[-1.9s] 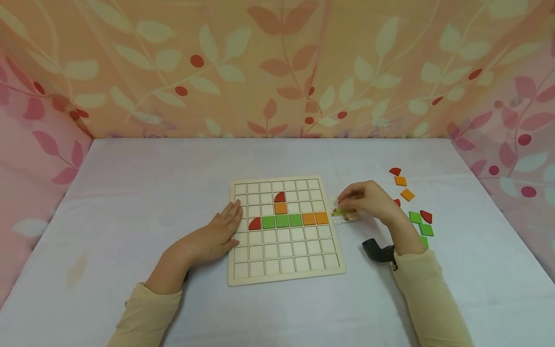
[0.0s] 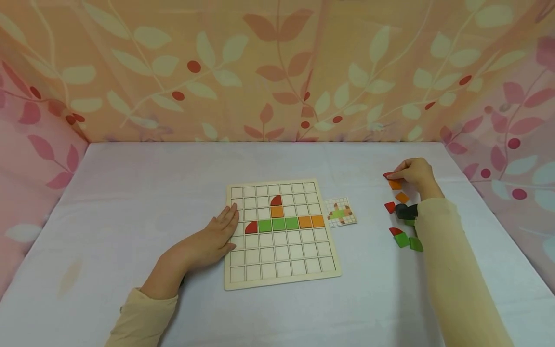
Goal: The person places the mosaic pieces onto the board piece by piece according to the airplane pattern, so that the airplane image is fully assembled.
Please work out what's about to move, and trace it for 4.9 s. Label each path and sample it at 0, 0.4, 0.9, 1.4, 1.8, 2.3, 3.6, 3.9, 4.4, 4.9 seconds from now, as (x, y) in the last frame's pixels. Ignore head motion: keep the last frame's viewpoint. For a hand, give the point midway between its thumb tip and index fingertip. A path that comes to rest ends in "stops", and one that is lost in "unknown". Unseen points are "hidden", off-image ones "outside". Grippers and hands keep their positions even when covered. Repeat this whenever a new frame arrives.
red quarter-circle tile: (388, 175) (387, 172) (371, 176) (349, 187) (331, 197) (315, 208) stops
right hand: (392, 176) (385, 170) (371, 174) (348, 184) (331, 196) (315, 206) (335, 201) (357, 199) (389, 203) (393, 205)

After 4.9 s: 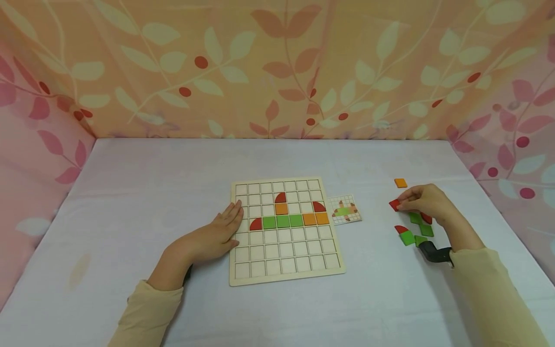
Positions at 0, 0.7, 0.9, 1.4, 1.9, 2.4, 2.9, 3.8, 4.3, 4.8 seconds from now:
red quarter-circle tile: (395, 204) (391, 204) (392, 205) (393, 204) (381, 204) (349, 210) (318, 215) (255, 236) (244, 239) (244, 239)
right hand: (398, 204) (392, 204) (394, 206) (392, 205) (378, 203) (344, 209) (315, 214) (255, 232) (245, 237) (244, 238)

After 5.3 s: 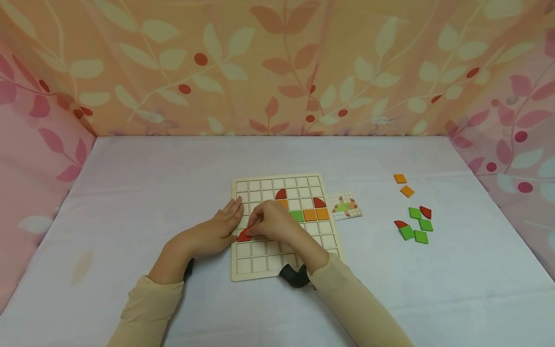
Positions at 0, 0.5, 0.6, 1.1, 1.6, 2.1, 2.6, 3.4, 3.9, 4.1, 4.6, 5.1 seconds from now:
right hand: (245, 233) (244, 236) (244, 236) (280, 225) (349, 222) (391, 225) (415, 231) (408, 233) (407, 234) (408, 234) (408, 233) (404, 223)

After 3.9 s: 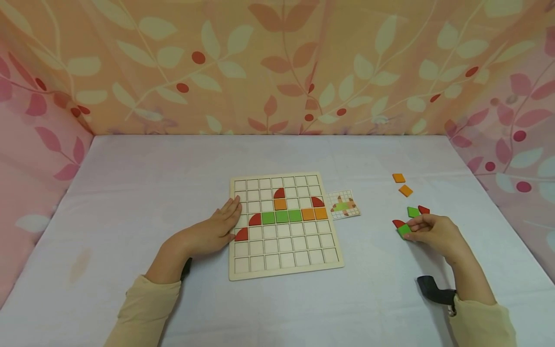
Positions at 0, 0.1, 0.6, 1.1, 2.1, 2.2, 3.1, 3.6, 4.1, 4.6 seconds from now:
green square tile: (404, 230) (404, 230) (404, 231) (399, 229) (340, 226) (335, 226) (290, 230) (268, 231) (260, 231) (257, 233)
right hand: (406, 233) (406, 233) (406, 233) (402, 222) (345, 224) (340, 224) (294, 228) (269, 229) (261, 230) (259, 231)

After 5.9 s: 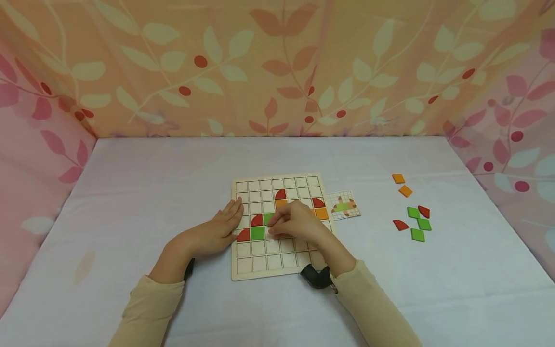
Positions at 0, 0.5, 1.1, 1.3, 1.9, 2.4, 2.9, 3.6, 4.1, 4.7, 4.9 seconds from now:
right hand: (267, 231) (264, 233) (286, 227) (310, 225) (370, 224) (407, 224) (422, 229) (421, 233) (419, 235) stops

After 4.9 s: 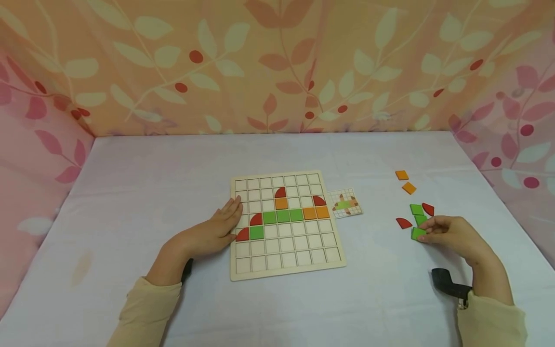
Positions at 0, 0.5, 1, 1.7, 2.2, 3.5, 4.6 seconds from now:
green square tile: (418, 234) (410, 229) (389, 224) (361, 217) (337, 218) (277, 229) (269, 231)
right hand: (420, 235) (414, 229) (392, 222) (362, 216) (338, 217) (277, 229) (274, 231)

